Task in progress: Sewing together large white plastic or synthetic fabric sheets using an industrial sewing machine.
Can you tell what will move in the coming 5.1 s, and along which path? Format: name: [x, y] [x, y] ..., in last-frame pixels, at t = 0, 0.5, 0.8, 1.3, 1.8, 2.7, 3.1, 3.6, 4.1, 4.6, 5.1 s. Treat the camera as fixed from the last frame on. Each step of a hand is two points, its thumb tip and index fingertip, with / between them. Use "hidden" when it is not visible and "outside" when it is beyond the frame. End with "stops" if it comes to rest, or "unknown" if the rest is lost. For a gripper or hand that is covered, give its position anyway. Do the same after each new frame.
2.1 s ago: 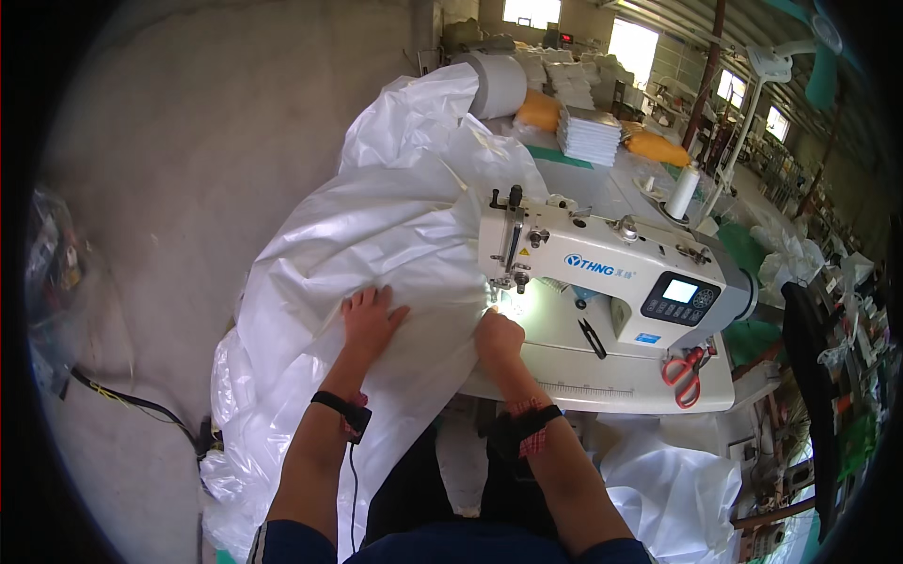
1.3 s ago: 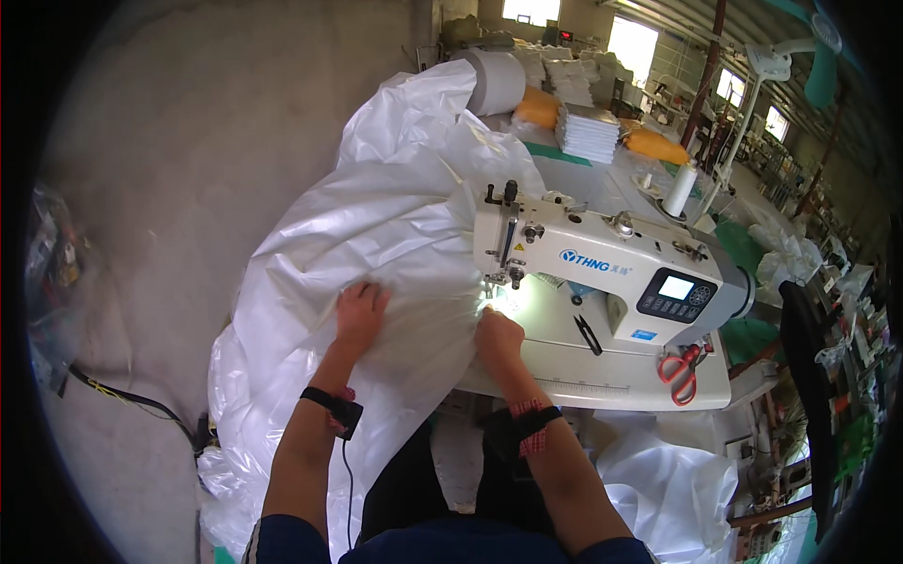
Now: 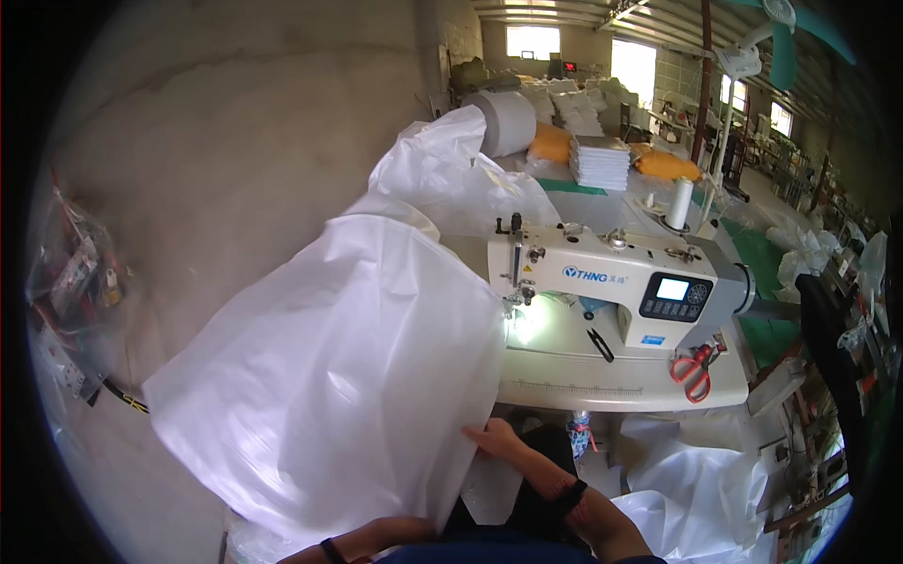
large white plastic fabric sheet: [353, 374] [378, 350] [388, 331] [416, 288] [360, 313] [380, 369] [378, 368] [386, 361] [387, 366] [392, 360] [393, 359]
left hand: [423, 534]/[425, 533] [410, 357]/[400, 338] [393, 358]/[386, 337] [404, 320]/[407, 304] [417, 318]/[415, 297] [381, 365]/[371, 345] [463, 425]/[462, 417] [487, 465]/[486, 459] [415, 410]/[415, 405] [460, 433]/[453, 434] [392, 405]/[373, 387]
right hand: [465, 423]/[470, 433] [436, 444]/[438, 458] [455, 430]/[443, 418] [403, 372]/[394, 357] [385, 405]/[382, 388] [445, 525]/[441, 523] [468, 455]/[464, 455] [491, 443]/[482, 441] [494, 447]/[486, 446] [485, 415]/[483, 414] [475, 465]/[471, 471]

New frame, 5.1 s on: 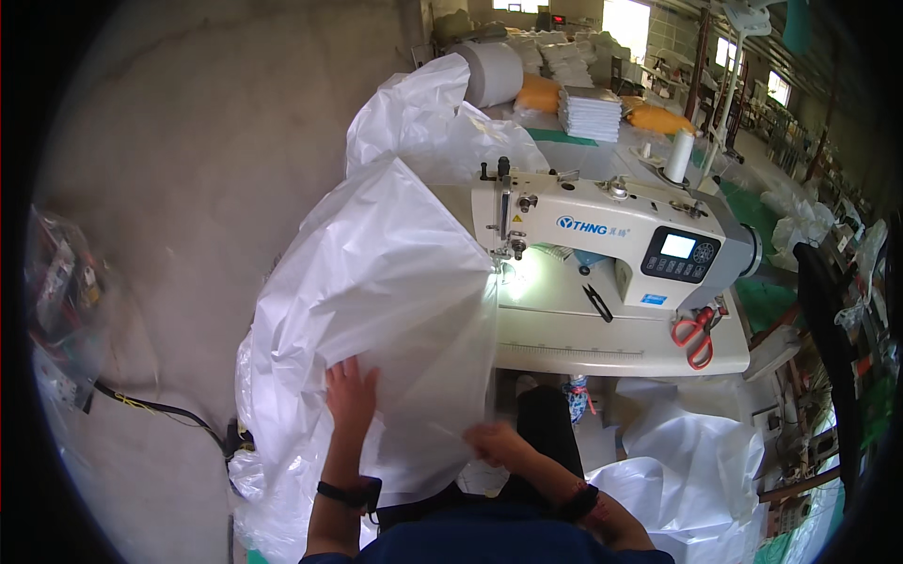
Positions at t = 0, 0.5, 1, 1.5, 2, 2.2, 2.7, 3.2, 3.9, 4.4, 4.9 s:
left hand: [376, 375]/[355, 356] [370, 364]/[379, 347] [406, 368]/[407, 367] [476, 418]/[458, 420] [491, 435]/[484, 429] [495, 439]/[486, 433] [471, 429]/[464, 431] [480, 424]/[473, 424] [484, 424]/[478, 425] [429, 381]/[420, 369] [381, 315]/[367, 296]
right hand: [467, 435]/[463, 442] [469, 402]/[470, 401] [461, 405]/[452, 406] [462, 446]/[465, 445] [500, 286]/[509, 282] [499, 289]/[503, 286] [498, 296]/[504, 291] [454, 421]/[448, 416] [489, 353]/[501, 329] [489, 349]/[498, 330] [493, 302]/[496, 310]

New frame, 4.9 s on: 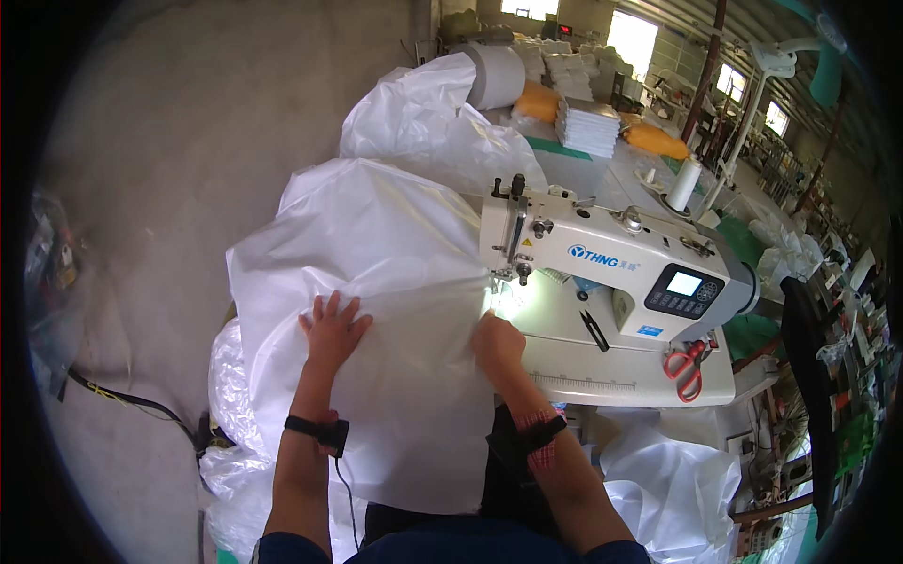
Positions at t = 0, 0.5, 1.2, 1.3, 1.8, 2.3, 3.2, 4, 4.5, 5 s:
large white plastic fabric sheet: [370, 317] [362, 310] [365, 262] [365, 259] [367, 307] [352, 336] [351, 344] [347, 340] [359, 339] [349, 348]
left hand: [369, 324]/[355, 302] [371, 298]/[363, 279] [366, 287]/[368, 276] [374, 267]/[376, 257] [345, 293]/[346, 274] [393, 340]/[383, 315] [348, 296]/[361, 280] [346, 407]/[336, 391] [188, 418]/[188, 410] [452, 455]/[440, 455]
right hand: [488, 320]/[490, 328] [491, 351]/[485, 367] [379, 379]/[369, 373] [383, 390]/[371, 390] [411, 466]/[409, 456] [407, 481]/[396, 479] [454, 332]/[450, 333] [413, 532]/[409, 533] [452, 463]/[451, 459] [430, 493]/[419, 488]

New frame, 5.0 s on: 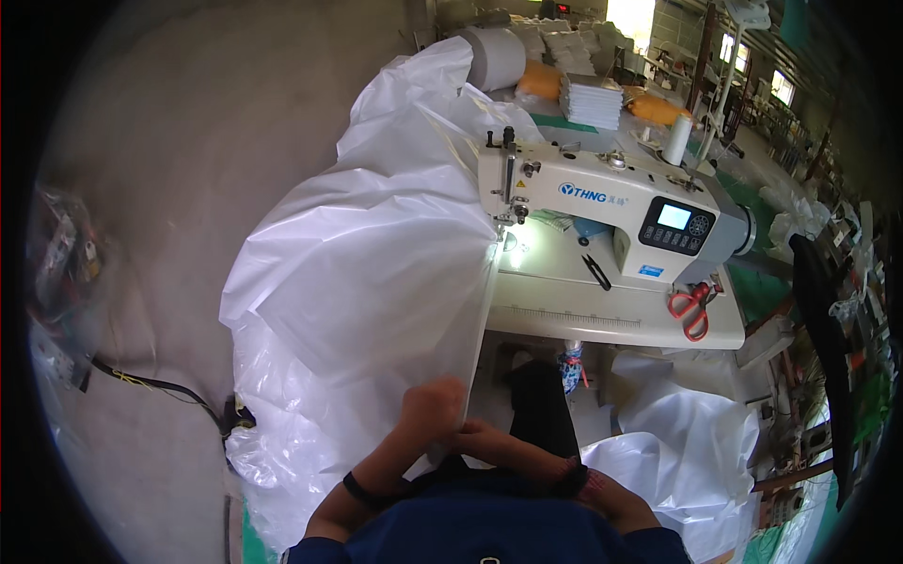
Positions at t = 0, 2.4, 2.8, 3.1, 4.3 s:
large white plastic fabric sheet: [367, 296] [366, 299] [377, 277] [376, 275] [370, 287]
left hand: [465, 394]/[454, 396] [420, 346]/[417, 329] [456, 415]/[454, 414] [464, 429]/[456, 423] [454, 443]/[454, 441]
right hand: [445, 439]/[435, 435] [467, 413]/[453, 417] [454, 424]/[448, 425] [453, 452]/[451, 447] [495, 292]/[505, 274]

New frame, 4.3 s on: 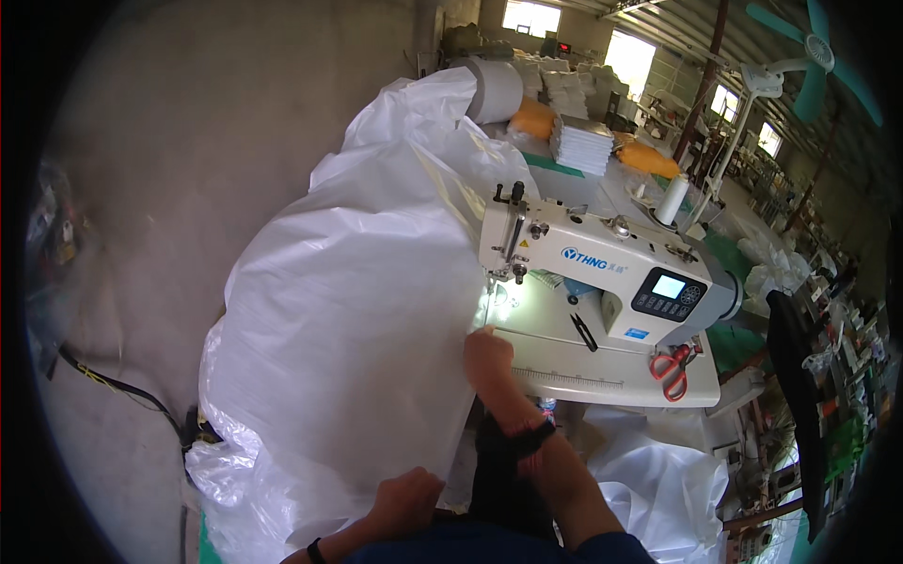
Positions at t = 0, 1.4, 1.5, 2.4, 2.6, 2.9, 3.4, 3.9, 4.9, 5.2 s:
large white plastic fabric sheet: [353, 331] [364, 302] [365, 293] [366, 280] [364, 276] [382, 268] [370, 294] [340, 285] [287, 287] [332, 290]
left hand: [434, 497]/[435, 495] [389, 352]/[379, 326] [393, 345]/[385, 315] [404, 298]/[402, 281] [401, 297]/[398, 282] [391, 301]/[392, 288] [303, 326]/[296, 301] [216, 273]/[224, 252] [155, 503]/[176, 482] [291, 497]/[299, 496]
right hand: [479, 345]/[490, 327] [470, 367]/[483, 345] [476, 357]/[486, 339] [486, 323]/[494, 310] [482, 323]/[492, 306] [477, 320]/[483, 311] [433, 379]/[441, 353] [380, 353]/[397, 311] [377, 346]/[385, 321] [398, 407]/[397, 374]

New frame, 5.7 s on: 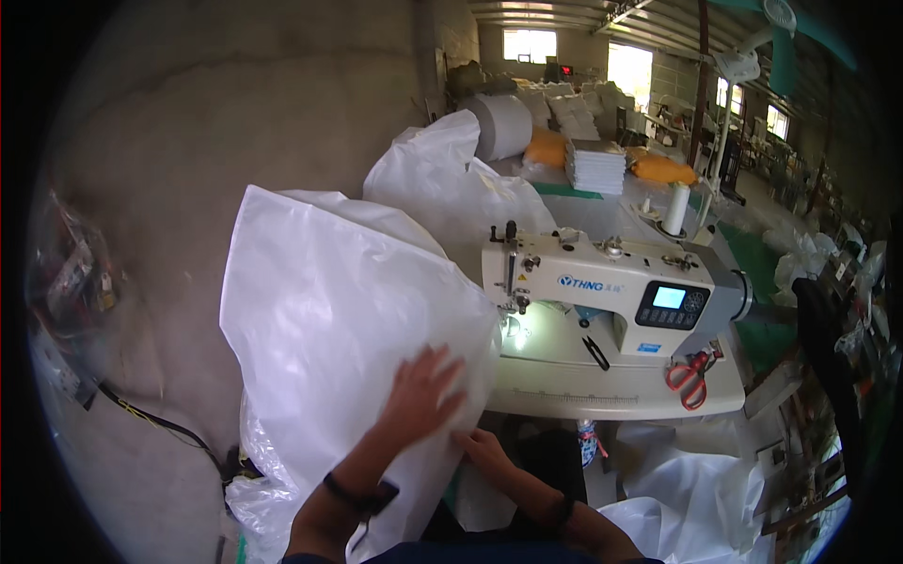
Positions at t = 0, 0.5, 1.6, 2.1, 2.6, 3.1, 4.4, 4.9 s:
large white plastic fabric sheet: [360, 338] [356, 333] [361, 345] [362, 350] [360, 357] [369, 356] [362, 355] [353, 352]
left hand: [447, 399]/[445, 367] [391, 342]/[376, 322] [440, 421]/[440, 396] [387, 380]/[380, 373] [375, 388]/[371, 376] [378, 423]/[375, 406] [457, 490]/[466, 480] [287, 500]/[293, 494]
right hand: [455, 438]/[447, 438] [448, 449]/[446, 435] [423, 490]/[413, 489] [458, 489]/[458, 491] [457, 454]/[453, 457] [433, 430]/[423, 431] [372, 434]/[343, 421] [436, 481]/[439, 485]

